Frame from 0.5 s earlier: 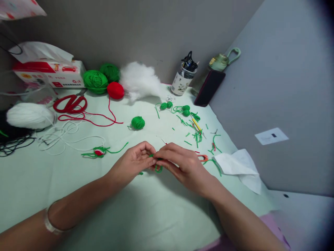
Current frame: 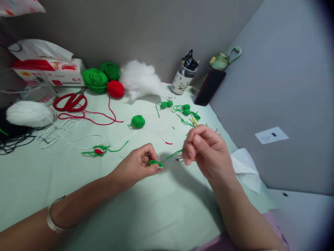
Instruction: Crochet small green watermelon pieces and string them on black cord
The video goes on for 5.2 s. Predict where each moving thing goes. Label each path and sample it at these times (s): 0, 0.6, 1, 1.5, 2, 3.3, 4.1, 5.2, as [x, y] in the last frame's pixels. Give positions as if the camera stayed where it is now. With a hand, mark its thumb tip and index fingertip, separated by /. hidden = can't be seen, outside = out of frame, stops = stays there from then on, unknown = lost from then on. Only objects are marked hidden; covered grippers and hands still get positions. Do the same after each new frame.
crocheted watermelon slice: [156, 165] [159, 160] [160, 160] [160, 163] [159, 157] [161, 158] [161, 163] [162, 165]
metal yarn needle: hidden [181, 148] [165, 158] [165, 161] hidden [166, 154] [164, 157] [166, 157]
green yarn strand: [173, 155] [174, 155] [171, 164] [170, 167] hidden hidden hidden hidden
left hand: [161, 166]/[155, 162] [161, 160]/[160, 158] [160, 161]/[161, 158] [160, 163]/[162, 161] [160, 156]/[157, 155] [161, 159]/[161, 155] [161, 161]/[162, 160] [161, 161]/[163, 162]
right hand: [189, 137]/[188, 143] [181, 145]/[180, 147] [175, 157]/[166, 158] [173, 158]/[166, 161] [164, 153]/[157, 151] [174, 150]/[169, 154] [171, 153]/[167, 157] [171, 152]/[165, 156]

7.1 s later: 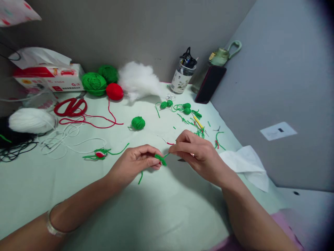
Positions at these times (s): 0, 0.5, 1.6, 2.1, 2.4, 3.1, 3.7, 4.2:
green yarn strand: hidden hidden [175, 157] [165, 148] [164, 150] [165, 151] hidden hidden
right hand: [178, 150]/[169, 153] [172, 154]/[166, 158] [193, 139]/[189, 145] [175, 148]/[173, 153] [174, 152]/[168, 155] [174, 153]/[170, 156] [165, 154]/[161, 152] [167, 157]/[157, 161]

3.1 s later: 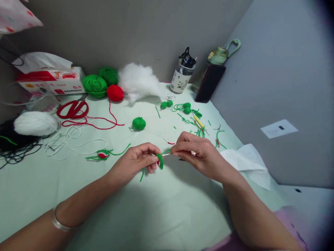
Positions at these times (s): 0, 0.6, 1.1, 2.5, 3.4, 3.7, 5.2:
right hand: [175, 152]/[170, 156] [166, 153]/[162, 152] [168, 157]/[158, 161] [175, 149]/[167, 153] [170, 152]/[164, 155] [167, 151]/[165, 153] [174, 150]/[169, 152]

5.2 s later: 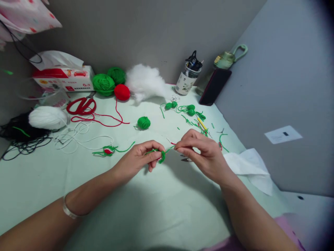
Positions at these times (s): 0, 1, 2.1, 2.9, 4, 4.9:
crocheted watermelon slice: [161, 156] [162, 156] [164, 164] [150, 142] [153, 149] [156, 147]
metal yarn needle: [172, 148] hidden [171, 147] hidden [163, 151] hidden
green yarn strand: [169, 149] hidden hidden [170, 141] hidden hidden
left hand: [163, 152]/[164, 153] [163, 152]/[163, 154] [168, 161]/[165, 164] [157, 143]/[157, 144] [161, 152]/[160, 153] [161, 148]/[160, 147]
right hand: [179, 149]/[174, 151] [171, 150]/[167, 152] [172, 143]/[172, 152] [186, 132]/[186, 135] [168, 154]/[166, 158] [166, 152]/[161, 144]

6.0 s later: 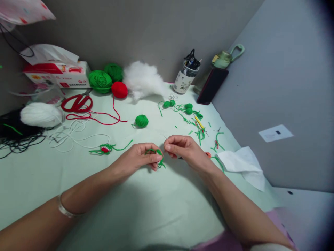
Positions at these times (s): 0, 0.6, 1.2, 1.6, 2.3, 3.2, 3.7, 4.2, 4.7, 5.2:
crocheted watermelon slice: [159, 158] [159, 162] [160, 162] [151, 145] [150, 142] [156, 149] [152, 144] [111, 132] [116, 140] [116, 140]
metal yarn needle: [162, 144] [165, 139] [177, 128] hidden hidden hidden hidden hidden hidden hidden
orange thread snips: [207, 155] [207, 155] [207, 155] [207, 155] [185, 149] [169, 150] [175, 158] [173, 172] stops
green yarn strand: hidden [165, 159] [173, 153] [144, 155] [142, 155] [146, 167] [148, 174] [148, 174] [148, 174] [138, 175]
left hand: [163, 156]/[160, 157] [167, 165]/[161, 168] [166, 168]/[163, 172] [156, 146]/[156, 147] [154, 143]/[155, 140] [159, 150]/[158, 149] [157, 146]/[157, 145] [127, 139]/[126, 134] [161, 158]/[160, 161] [141, 156]/[142, 155]
right hand: [164, 148]/[165, 151] [167, 139]/[168, 142] [181, 128]/[185, 133] [183, 131]/[180, 132] [180, 146]/[177, 151] [163, 152]/[162, 157] [169, 167]/[164, 166] [162, 143]/[159, 145] [163, 155]/[162, 152] [149, 183]/[148, 186]

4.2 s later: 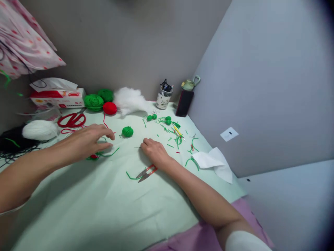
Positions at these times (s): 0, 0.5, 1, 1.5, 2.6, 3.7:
crocheted watermelon slice: [102, 142] [105, 148] stops
white tissue: [214, 162] [214, 162] [214, 162] [214, 162] [214, 162] [208, 158]
green yarn strand: [133, 178] [133, 178] [124, 177] [171, 153] stops
pair of small green crocheted balls: [152, 117] [152, 117] [152, 117] [152, 117] [148, 112] [133, 116]
cluster of green crocheted pieces: [168, 121] [168, 121] [168, 121] [168, 121] [156, 116] [150, 121]
left hand: [114, 143]/[113, 140] [141, 157]/[141, 161] [125, 157]/[127, 158] [145, 134]/[148, 129] [156, 112]/[154, 113] [178, 136]/[174, 127]
right hand: [145, 148]/[143, 150] [144, 155]/[143, 154] [131, 179]/[131, 182] [186, 127]/[183, 131] [170, 116]/[168, 116] [210, 157]/[216, 154]

